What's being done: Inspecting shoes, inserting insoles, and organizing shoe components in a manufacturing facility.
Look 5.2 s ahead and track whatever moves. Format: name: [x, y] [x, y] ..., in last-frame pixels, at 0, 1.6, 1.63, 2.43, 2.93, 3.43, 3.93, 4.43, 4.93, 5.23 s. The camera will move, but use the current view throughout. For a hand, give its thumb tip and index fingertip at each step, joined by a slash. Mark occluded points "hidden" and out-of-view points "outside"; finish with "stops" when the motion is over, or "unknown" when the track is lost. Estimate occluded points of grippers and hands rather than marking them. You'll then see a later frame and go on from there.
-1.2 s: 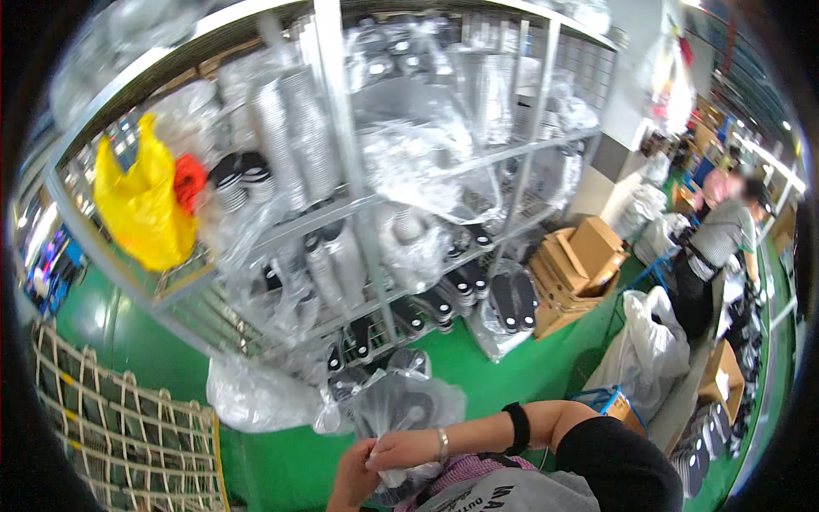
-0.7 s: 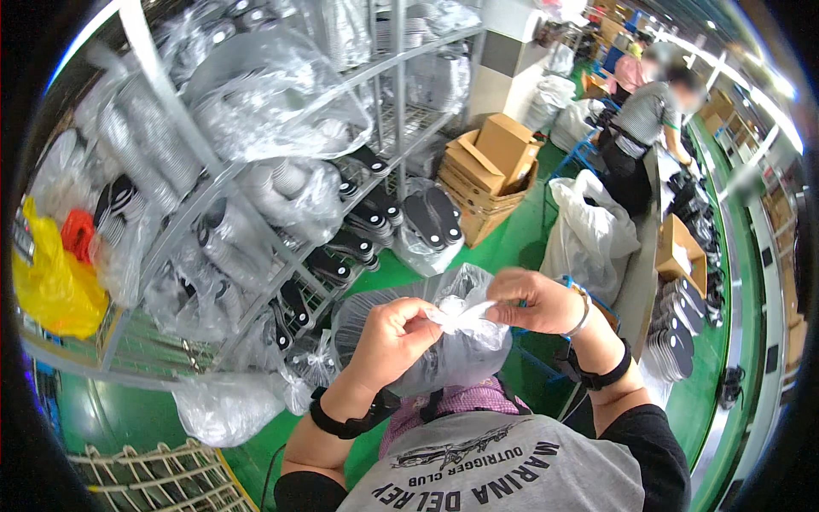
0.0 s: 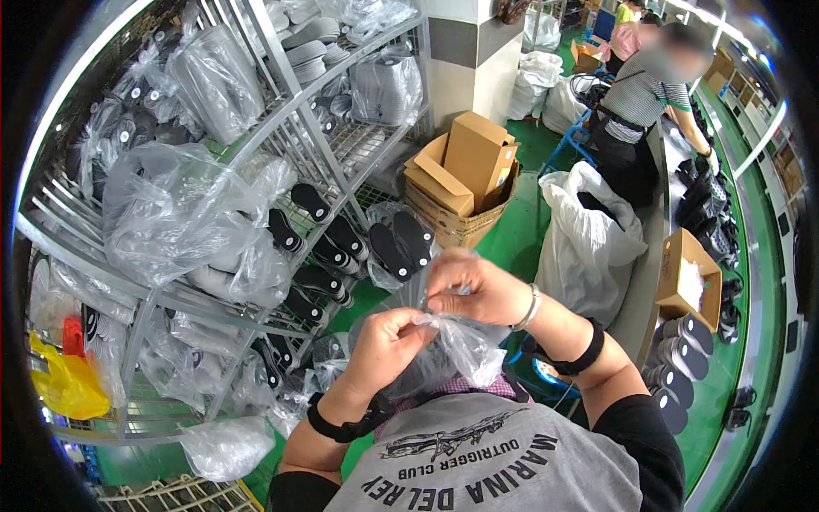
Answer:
clear plastic bag of black insoles: [429, 352] [362, 139] [361, 141] [354, 142] [362, 152] [345, 164] [343, 148] [347, 146] [355, 163] [352, 141]
left hand: [431, 330]/[432, 327] [330, 126]/[325, 133] [330, 132]/[326, 139] [354, 170]/[343, 168] [373, 153]/[371, 149] [336, 156]/[336, 158] [354, 148]/[326, 137] [373, 167]/[345, 166] [412, 265]/[385, 278] [452, 299]/[438, 322]
right hand: [434, 306]/[433, 294] [365, 91]/[360, 91] [368, 89]/[362, 89] [392, 152]/[396, 152] [386, 156]/[385, 166] [364, 169]/[362, 169] [310, 154]/[305, 145] [380, 158]/[368, 142] [378, 194]/[370, 189] [384, 180]/[385, 175]

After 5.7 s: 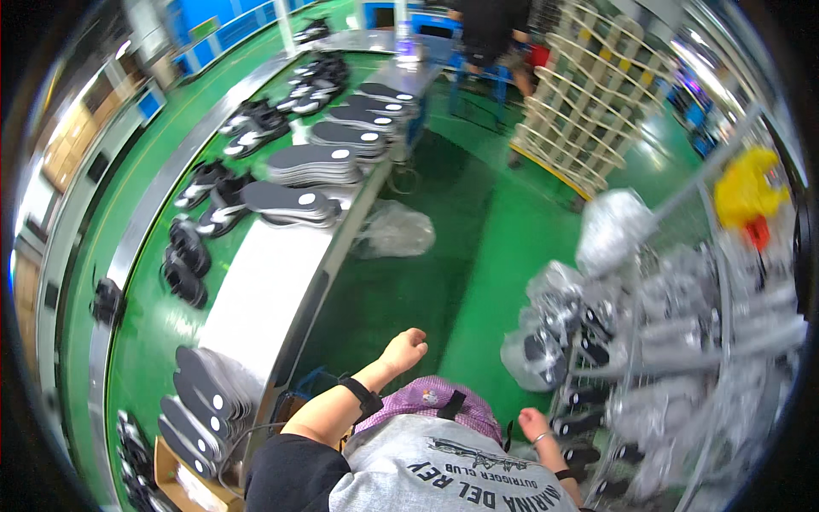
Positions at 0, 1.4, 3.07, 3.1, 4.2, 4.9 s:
black and silver strap sneaker: [183, 279] [183, 258] [188, 279] [187, 279] [158, 296] [158, 296]
black and silver strap sneaker: [202, 183] [202, 183] [202, 183] [202, 183] [208, 188] [243, 160]
black insole with white logo: [289, 200] [281, 184] hidden hidden [170, 304] hidden
left hand: [425, 346]/[423, 335] [208, 271]/[198, 280] [190, 268]/[198, 272] [190, 267]/[198, 272] [205, 247]/[194, 239] [214, 251]/[212, 247]
right hand: [519, 416]/[521, 412] [302, 199]/[301, 179] [228, 283]/[233, 281] [229, 282]/[232, 280] [236, 168]/[230, 167] [263, 169]/[270, 162]

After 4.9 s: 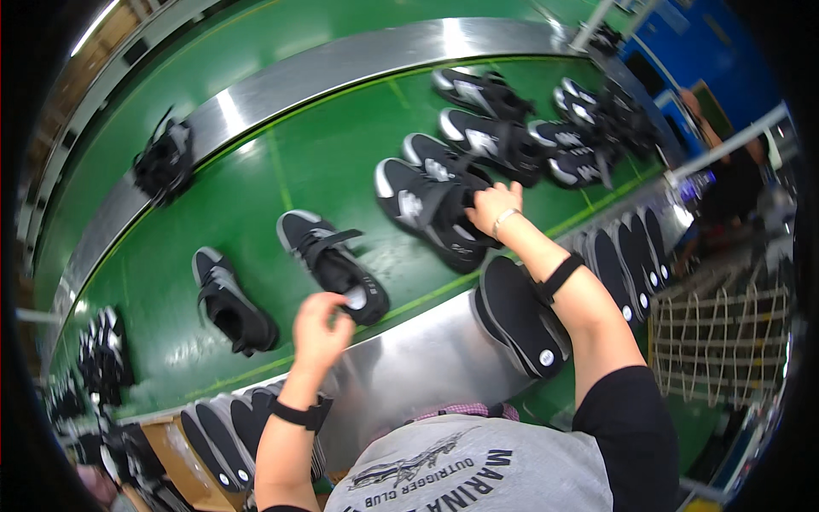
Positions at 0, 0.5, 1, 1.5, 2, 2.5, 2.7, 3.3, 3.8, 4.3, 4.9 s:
black and silver strap sneaker: [333, 265] [336, 265] [348, 271] [342, 270] [340, 269] [339, 272] [339, 269] [345, 271] [298, 273] [262, 265] [262, 265]
black and silver strap sneaker: [429, 214] [429, 214] [429, 214] [429, 214] [429, 214] [429, 214] [429, 214] [429, 214] [429, 214] [424, 223] [399, 244]
black insole with white logo: hidden [563, 281] [434, 306] [419, 295] [400, 293] [373, 282] [372, 281] [371, 279] [311, 286] hidden hidden
black insole with white logo: [522, 314] [522, 314] [522, 314] [522, 314] [522, 314] [522, 314] [522, 314] [522, 314] [522, 314] [542, 287] [472, 263]
left hand: [345, 317]/[343, 304] [312, 260]/[307, 246] [343, 259]/[344, 253] [340, 260]/[338, 254] [339, 256]/[334, 250] [342, 257]/[337, 251] [340, 258]/[338, 252] [342, 257]/[337, 249] [265, 255]/[265, 242] [439, 221]/[408, 203] [403, 225]/[399, 221]
right hand: [470, 215]/[482, 208] [565, 310]/[580, 282] [412, 307]/[416, 302] [439, 309]/[432, 285] [388, 291]/[388, 285] [408, 295]/[406, 287] [379, 289]/[379, 285] [407, 303]/[407, 294] [428, 289]/[413, 263] [534, 320]/[557, 289] [484, 277]/[486, 272]

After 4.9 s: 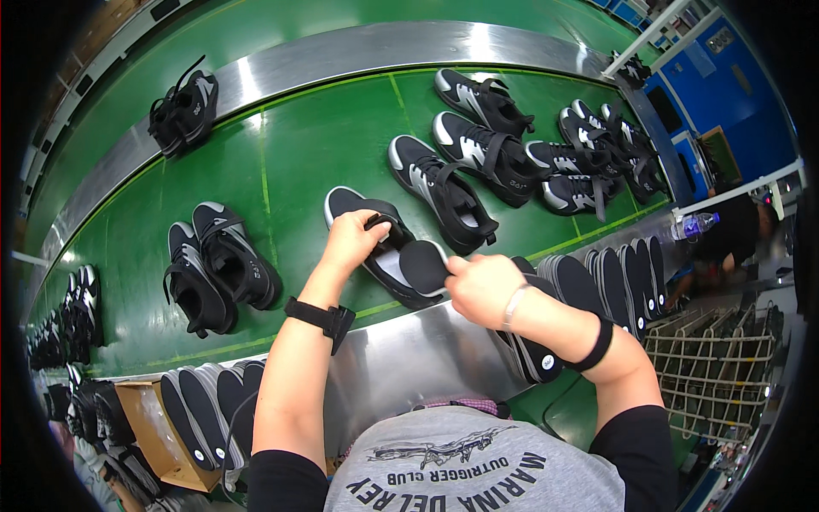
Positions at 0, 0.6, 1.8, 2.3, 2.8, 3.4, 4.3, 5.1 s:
black and silver strap sneaker: [381, 246] [377, 247] [377, 244] [302, 248] [287, 248] stops
black and silver strap sneaker: [442, 193] [442, 193] [442, 193] [442, 193] [438, 197] [413, 222] [409, 225] [420, 234]
black insole with white logo: [448, 279] [403, 265] [398, 266] hidden hidden [290, 268] stops
black insole with white logo: [578, 292] [578, 292] [578, 292] [578, 292] [604, 286] [458, 260] hidden [462, 255]
left hand: [386, 228]/[383, 222] [374, 221]/[378, 225] [376, 217]/[375, 217] [277, 198]/[273, 195] [444, 203]/[439, 167] [424, 208]/[421, 199] [426, 213]/[419, 206] [428, 218]/[425, 211]
right hand: [459, 294]/[462, 290] [431, 290]/[437, 280] [419, 308]/[423, 291] [533, 267]/[537, 240] [601, 315]/[618, 296] [442, 258]/[444, 251] [443, 260]/[443, 257] [433, 235]/[432, 244]

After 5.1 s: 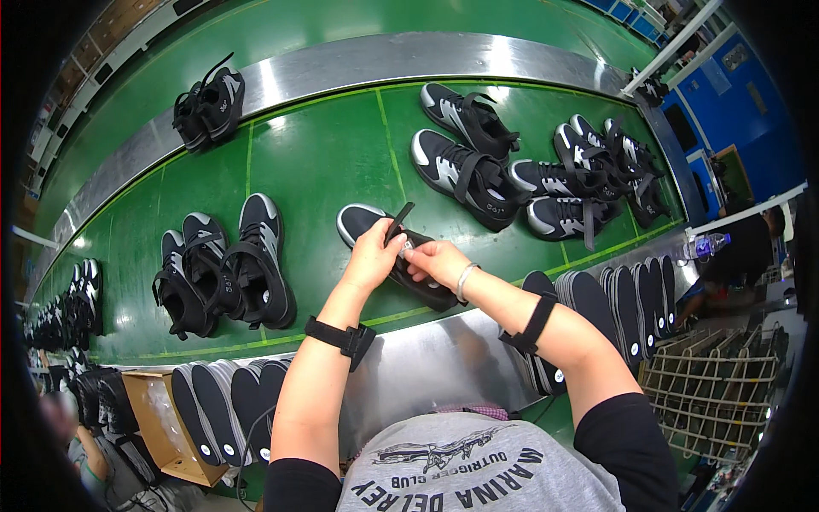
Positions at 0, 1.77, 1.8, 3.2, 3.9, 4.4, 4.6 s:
black and silver strap sneaker: [397, 253] [289, 237] stops
black and silver strap sneaker: [465, 178] [465, 178] [465, 178] [430, 148] [416, 226] [403, 246] [404, 244]
black and silver strap sneaker: [468, 119] [468, 119] [468, 119] [461, 107] [474, 228] [466, 226] [466, 226]
black insole with white logo: [426, 279] hidden hidden hidden hidden [292, 268] [292, 268]
black insole with white logo: hidden hidden hidden [568, 342] [556, 320] [538, 316] [512, 309]
stack of black insoles: [544, 346] [499, 352] [507, 355] [572, 316] stops
left hand: [401, 238]/[399, 231] [445, 371]/[456, 312] [473, 387]/[497, 327] [494, 160]/[477, 123] [465, 296]/[453, 269] [432, 254]/[429, 232] [421, 267]/[418, 231]
right hand: [406, 255]/[407, 264] [504, 379]/[526, 334] [502, 379]/[523, 335] [567, 311]/[568, 306] [539, 353]/[568, 318] [540, 338]/[548, 328] [514, 321]/[521, 312]

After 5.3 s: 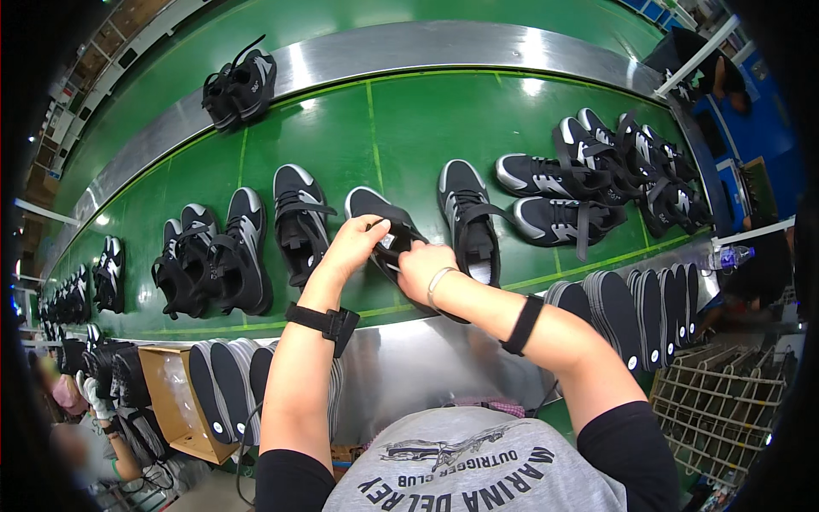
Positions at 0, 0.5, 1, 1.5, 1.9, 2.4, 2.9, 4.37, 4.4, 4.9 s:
black and silver strap sneaker: [390, 233] [391, 239] [389, 244] [401, 252] [406, 236] [415, 258] stops
black insole with white logo: [435, 282] [411, 260] [421, 259] [431, 258] [451, 306] [472, 293] [474, 308] [383, 305] [348, 307] [192, 406]
left hand: [389, 222]/[389, 225] [392, 229]/[390, 228] [394, 232]/[391, 234] [394, 230]/[388, 229] [374, 237]/[371, 237] [476, 326]/[484, 325] [500, 348]/[482, 350] [381, 337]/[381, 331] [351, 339]/[349, 336] [188, 415]/[184, 406]
right hand: [407, 278]/[413, 267] [430, 291]/[428, 285] [417, 277]/[415, 271] [444, 247]/[432, 242] [484, 322]/[474, 313] [512, 341]/[509, 339] [483, 343]/[489, 315] [505, 329]/[499, 317] [508, 325]/[502, 312] [514, 319]/[509, 310]

